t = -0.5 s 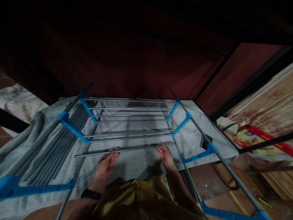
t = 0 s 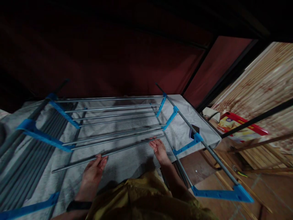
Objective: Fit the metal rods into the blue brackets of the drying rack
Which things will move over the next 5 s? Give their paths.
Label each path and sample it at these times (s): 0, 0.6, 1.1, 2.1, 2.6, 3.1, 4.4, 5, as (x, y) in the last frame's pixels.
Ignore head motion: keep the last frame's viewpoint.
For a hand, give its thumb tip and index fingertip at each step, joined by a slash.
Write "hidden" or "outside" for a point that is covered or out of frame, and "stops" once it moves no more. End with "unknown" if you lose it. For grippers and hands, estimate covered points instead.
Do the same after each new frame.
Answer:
gray metal rod: (126, 147) (127, 147) (129, 147) (134, 148) (136, 147) (138, 147) (131, 148) (130, 149)
left hand: (101, 158)/(98, 158) (104, 157)/(102, 157) (109, 158)/(108, 157) (109, 160)/(113, 158) (104, 160)/(110, 156) (99, 161)/(105, 155) (108, 160)/(110, 157) (109, 161)/(110, 159)
right hand: (154, 139)/(155, 139) (160, 136)/(159, 137) (157, 137)/(158, 139) (165, 138)/(165, 139) (162, 139)/(162, 139) (162, 139)/(162, 140) (161, 135)/(161, 136) (164, 135)/(164, 135)

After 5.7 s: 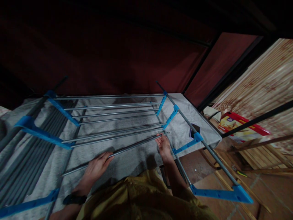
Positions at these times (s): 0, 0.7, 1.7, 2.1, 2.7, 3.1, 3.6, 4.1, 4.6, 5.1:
gray metal rod: (130, 147) (130, 148) (135, 144) (133, 145) (132, 144) (131, 145) (130, 146) (127, 148) (123, 144) (115, 144)
left hand: (112, 157)/(113, 156) (117, 156)/(121, 153) (90, 157)/(90, 153) (88, 155)/(84, 153) (93, 151)/(93, 151) (100, 150)/(98, 156) (110, 150)/(109, 150) (121, 150)/(120, 149) (121, 146)/(119, 145) (124, 145)/(122, 143)
right hand: (162, 134)/(162, 135) (154, 139)/(155, 140) (155, 141)/(156, 141) (154, 141)/(155, 140) (153, 141)/(154, 140) (152, 141)/(154, 140) (151, 142)/(152, 142) (150, 143)/(151, 144) (156, 141)/(157, 141) (150, 142)/(152, 142)

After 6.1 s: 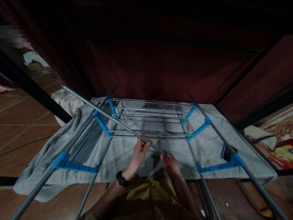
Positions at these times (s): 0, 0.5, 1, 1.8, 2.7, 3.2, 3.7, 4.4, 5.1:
gray metal rod: (126, 127) (123, 118) (125, 107) (160, 99) (153, 142) (152, 145) (149, 146) (152, 148) (151, 147)
left hand: (150, 142)/(147, 136) (148, 141)/(146, 134) (152, 146)/(149, 137) (139, 143)/(140, 138) (125, 149)/(131, 146) (125, 150)/(130, 147) (124, 149)/(127, 147) (115, 149)/(115, 145) (111, 145)/(108, 144)

